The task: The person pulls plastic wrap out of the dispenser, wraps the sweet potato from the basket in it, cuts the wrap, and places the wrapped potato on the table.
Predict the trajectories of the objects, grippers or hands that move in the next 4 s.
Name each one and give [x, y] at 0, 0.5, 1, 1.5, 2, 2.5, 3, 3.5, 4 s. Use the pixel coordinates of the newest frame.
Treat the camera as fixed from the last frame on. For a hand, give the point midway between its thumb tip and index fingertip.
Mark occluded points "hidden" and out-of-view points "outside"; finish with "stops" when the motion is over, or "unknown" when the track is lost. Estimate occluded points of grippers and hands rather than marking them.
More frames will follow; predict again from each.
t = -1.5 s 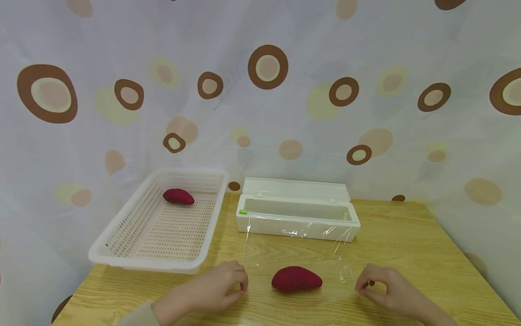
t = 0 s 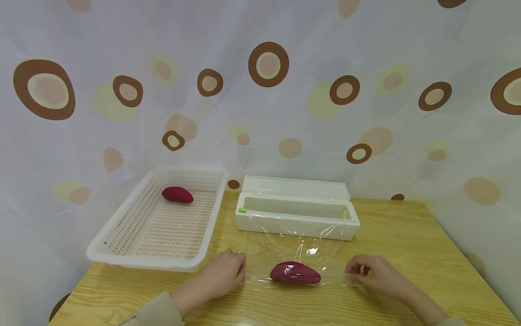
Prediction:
left hand: [249, 266] [249, 267] [249, 267] [248, 267] [250, 265] [277, 260] [290, 271] [290, 270] [289, 266]
right hand: [350, 270] [347, 274] [341, 263] [310, 264] [305, 265] [305, 264] [305, 264] [307, 257] [307, 268]

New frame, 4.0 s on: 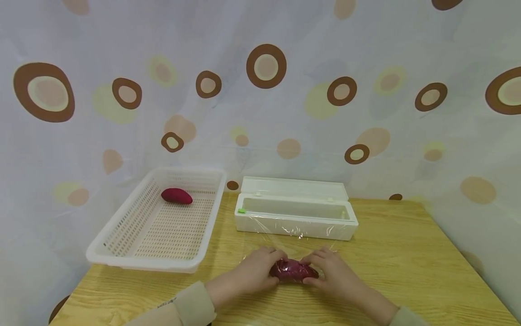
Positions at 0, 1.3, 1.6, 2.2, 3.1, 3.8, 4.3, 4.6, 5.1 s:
purple-red sweet potato: [293, 271] [293, 264] [293, 262] [292, 260] [293, 255] [291, 249] [291, 247] [290, 245] [289, 241]
clear plastic wrap sheet: [294, 250] [294, 246] [294, 245] [293, 243] [294, 241] [293, 238] stops
left hand: [288, 266] [287, 258] [286, 255] [286, 248] [287, 248] [287, 241] [285, 236] stops
right hand: [306, 268] [307, 259] [307, 257] [306, 253] [307, 252] [305, 245] [305, 242] stops

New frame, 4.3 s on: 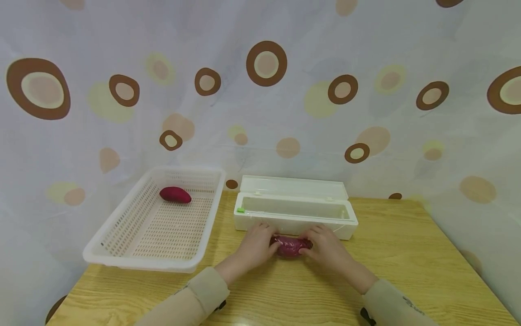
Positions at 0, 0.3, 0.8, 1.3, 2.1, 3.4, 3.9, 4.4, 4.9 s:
purple-red sweet potato: [291, 246] [290, 244] [289, 241] [289, 239] [289, 238] [288, 239] [282, 240] stops
clear plastic wrap sheet: [291, 236] [291, 235] [290, 235] [290, 234] [289, 234] [287, 236] [278, 238] stops
left hand: [285, 236] [285, 237] [284, 234] [281, 234] [273, 219] [249, 207] stops
right hand: [304, 242] [303, 241] [303, 239] [301, 236] [301, 235] [301, 236] [294, 227] [267, 208] [252, 203]

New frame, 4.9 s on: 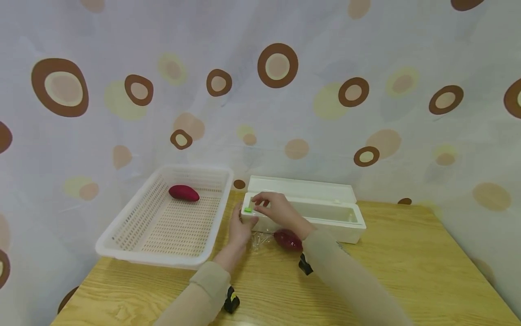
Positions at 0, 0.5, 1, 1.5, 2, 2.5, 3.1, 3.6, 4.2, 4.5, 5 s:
green slide cutter: [248, 209] [248, 209] [248, 209] [249, 210] [253, 210] [255, 211] [256, 212] [258, 212] stops
right hand: [259, 203] [256, 206] [254, 209] [257, 209] [261, 209] [263, 210] [265, 210] [267, 211] stops

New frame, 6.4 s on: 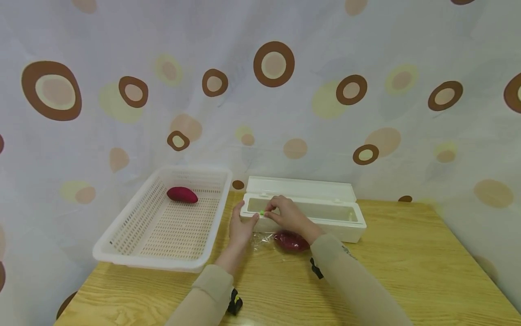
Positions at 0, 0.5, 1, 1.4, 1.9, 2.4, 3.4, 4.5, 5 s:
green slide cutter: [262, 213] [263, 213] [266, 214] [269, 214] [275, 214] [291, 216] [318, 219] [341, 221] [352, 222]
right hand: [271, 212] [272, 212] [275, 213] [277, 214] [282, 214] [298, 215] [324, 218] [346, 220] [357, 221]

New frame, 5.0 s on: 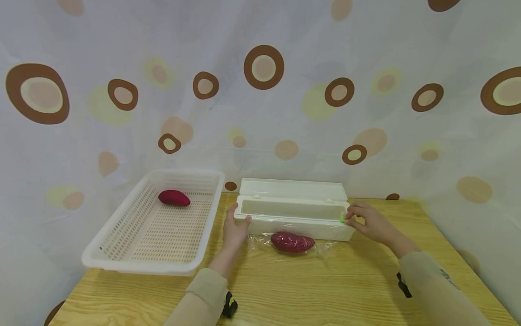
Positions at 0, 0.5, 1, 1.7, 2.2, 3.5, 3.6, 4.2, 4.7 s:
left hand: [250, 207] [250, 208] [250, 207] [250, 208] [260, 215] stops

